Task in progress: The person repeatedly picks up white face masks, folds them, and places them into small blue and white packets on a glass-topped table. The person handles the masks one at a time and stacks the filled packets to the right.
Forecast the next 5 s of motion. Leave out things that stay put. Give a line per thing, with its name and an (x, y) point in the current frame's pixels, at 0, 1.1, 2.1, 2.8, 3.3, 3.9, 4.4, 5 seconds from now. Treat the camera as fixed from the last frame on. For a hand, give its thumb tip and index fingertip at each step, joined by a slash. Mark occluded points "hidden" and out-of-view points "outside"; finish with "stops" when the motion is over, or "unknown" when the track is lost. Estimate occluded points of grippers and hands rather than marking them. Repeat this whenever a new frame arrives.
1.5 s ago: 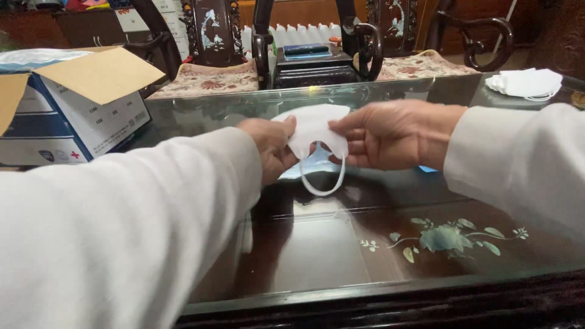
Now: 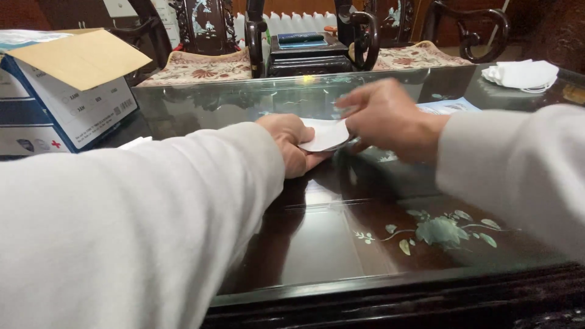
blue and white mask packet: (450, 109) (392, 137) (370, 148) (368, 149) (434, 130) (459, 126) stops
white face mask: (323, 134) (347, 133) hidden hidden hidden hidden hidden hidden
white face mask: (137, 142) (137, 142) (137, 142) (137, 142) (137, 142) (126, 153) (116, 162) (130, 77)
left hand: (314, 123)/(309, 130) (342, 126)/(333, 130) (343, 137)/(326, 126) (330, 149)/(320, 146) (294, 139)/(292, 134) (161, 134)/(156, 136) (103, 182)/(69, 194) (116, 89)/(107, 98)
right hand: (349, 127)/(340, 106) (364, 120)/(361, 130) (353, 119)/(350, 116) (346, 128)/(338, 117) (435, 123)/(455, 144) (462, 114)/(459, 132) (458, 119)/(460, 136) (456, 122)/(465, 121)

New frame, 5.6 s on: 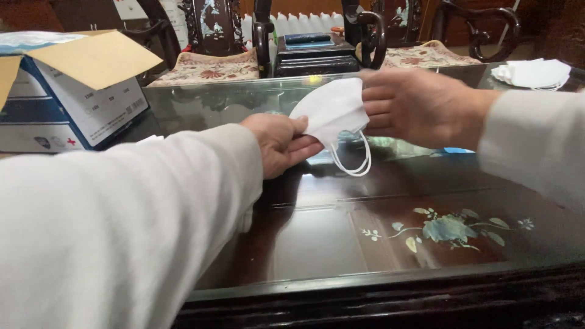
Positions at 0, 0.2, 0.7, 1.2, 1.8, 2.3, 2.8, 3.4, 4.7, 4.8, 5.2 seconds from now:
blue and white mask packet: (457, 149) (457, 149) (457, 149) (457, 149) (457, 149) (452, 124) (421, 123) (382, 151) (379, 146) (392, 141) (471, 122)
white face mask: (331, 110) (326, 105) (326, 111) (324, 111) (322, 125) (322, 130) (378, 120) (341, 139) hidden hidden hidden
left hand: (307, 119)/(307, 122) (310, 105)/(309, 119) (320, 128)/(323, 134) (322, 130)/(327, 135) (284, 97)/(309, 121) (315, 133)/(314, 121) (356, 121)/(359, 116) (331, 135)/(345, 122) (285, 149)/(290, 145) (296, 171)/(294, 163) (283, 170)/(299, 161)
right hand: (362, 83)/(362, 101) (329, 118)/(332, 124) (336, 119)/(338, 127) (339, 125)/(339, 127) (343, 122)/(344, 120) (425, 120)/(448, 105) (419, 106)/(417, 118) (347, 119)/(354, 133) (373, 134)/(391, 155) (392, 128)/(406, 150) (472, 115)/(467, 119)

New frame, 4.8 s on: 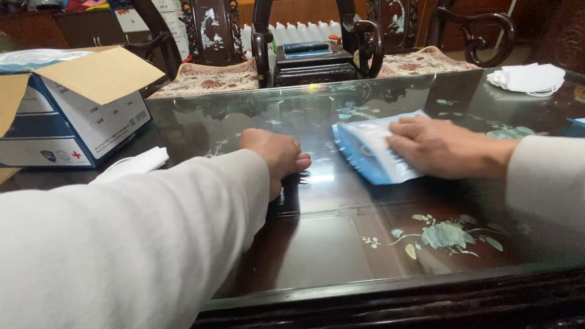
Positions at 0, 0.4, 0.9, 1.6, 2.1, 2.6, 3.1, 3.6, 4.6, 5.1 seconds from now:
blue and white mask packet: (388, 148) (467, 127) (462, 127) (461, 128) (462, 129) (477, 107) stops
white face mask: (135, 163) (135, 163) (132, 169) (129, 173) (128, 167) (336, 110) (324, 136) (324, 136) (329, 130) (328, 142)
left hand: (296, 179)/(294, 171) (283, 178)/(298, 169) (174, 153)/(176, 155) (122, 180)/(87, 187) (112, 177)/(96, 181) (301, 106)/(296, 113) (323, 135)/(322, 146) (321, 137)/(320, 147) (305, 126)/(312, 136) (323, 143)/(319, 134)
right hand: (388, 136)/(404, 156) (467, 121)/(464, 125) (466, 119)/(469, 113) (464, 118)/(477, 140) (466, 120)/(480, 142) (416, 111)/(402, 74) (339, 134)/(342, 140) (342, 132)/(340, 135) (350, 128)/(344, 130) (389, 105)/(403, 105)

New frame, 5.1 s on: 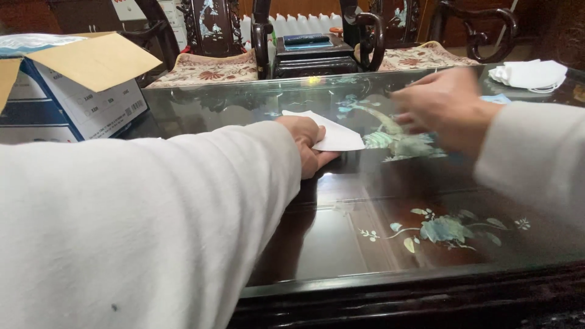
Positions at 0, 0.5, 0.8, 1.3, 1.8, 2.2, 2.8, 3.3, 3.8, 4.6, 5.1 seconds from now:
blue and white mask packet: (494, 100) (454, 117) (444, 113) (391, 131) (379, 144) (383, 145) (387, 147) (377, 149) (451, 123) (447, 125) (455, 154)
white face mask: (329, 133) (330, 132) (328, 130) (363, 133) (341, 142) hidden hidden hidden hidden hidden hidden
white face mask: hidden (146, 145) (146, 145) (146, 145) (146, 145) (146, 145) (146, 145) (146, 145) (132, 147) (113, 148) (316, 107)
left hand: (323, 136)/(318, 127) (322, 136)/(319, 128) (318, 134)/(314, 123) (360, 147)/(346, 141) (351, 110)/(342, 128) (368, 119)/(352, 129) (350, 147)/(351, 139) (327, 142)/(313, 138) (244, 133)/(238, 138) (101, 150)/(79, 147) (287, 102)/(288, 109)
right hand: (391, 98)/(405, 98) (453, 116)/(457, 127) (455, 93)/(457, 111) (380, 118)/(375, 127) (361, 101)/(372, 111) (371, 105)/(368, 105) (369, 114)/(366, 110) (366, 130)/(370, 146) (454, 114)/(475, 132) (452, 116)/(468, 126) (346, 75)/(342, 106)

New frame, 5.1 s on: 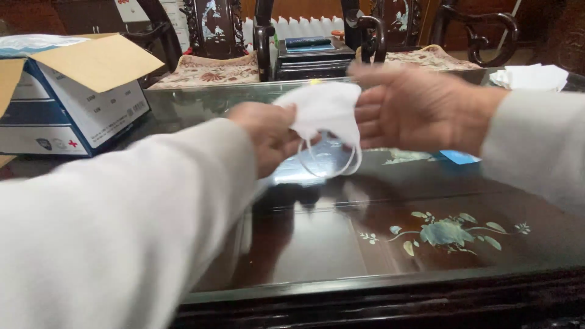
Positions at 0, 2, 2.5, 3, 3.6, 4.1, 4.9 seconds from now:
blue and white mask packet: (459, 155) (459, 155) (450, 124) (400, 122) (367, 146) stops
white face mask: (322, 108) (334, 138) (333, 133) (378, 133) hidden hidden hidden
left hand: (292, 103)/(292, 110) (327, 151)/(318, 133) (327, 130)/(321, 122) (366, 123)/(368, 119) (359, 115)/(343, 126) (363, 137)/(346, 132) (320, 124)/(307, 125)
right hand: (351, 77)/(346, 107) (357, 124)/(363, 113) (454, 118)/(456, 128) (396, 113)/(396, 131) (358, 108)/(359, 125) (367, 114)/(368, 107) (374, 129)/(384, 134)

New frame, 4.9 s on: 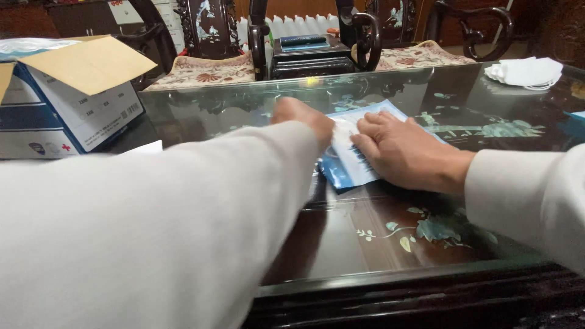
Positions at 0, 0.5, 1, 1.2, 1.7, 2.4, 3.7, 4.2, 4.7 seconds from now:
blue and white mask packet: (367, 144) (441, 121) (438, 131) (438, 131) (438, 131) (438, 131) (391, 120) (387, 140) (360, 147)
white face mask: (142, 148) (123, 167) (250, 83) (317, 105) (323, 105) (327, 129) (370, 126) (343, 118) hidden
left hand: (315, 125)/(302, 126) (120, 180)/(68, 173) (228, 92)/(225, 90) (303, 94)/(301, 105) (320, 122)/(314, 130) (296, 98)/(315, 120) (355, 124)/(356, 121) (340, 137)/(333, 131) (332, 142)/(321, 131)
right hand: (369, 128)/(379, 132) (446, 114)/(455, 132) (415, 78)/(384, 76) (330, 94)/(326, 107) (338, 127)/(335, 131) (346, 123)/(356, 123) (387, 114)/(392, 129) (350, 126)/(347, 144) (354, 123)/(367, 143)

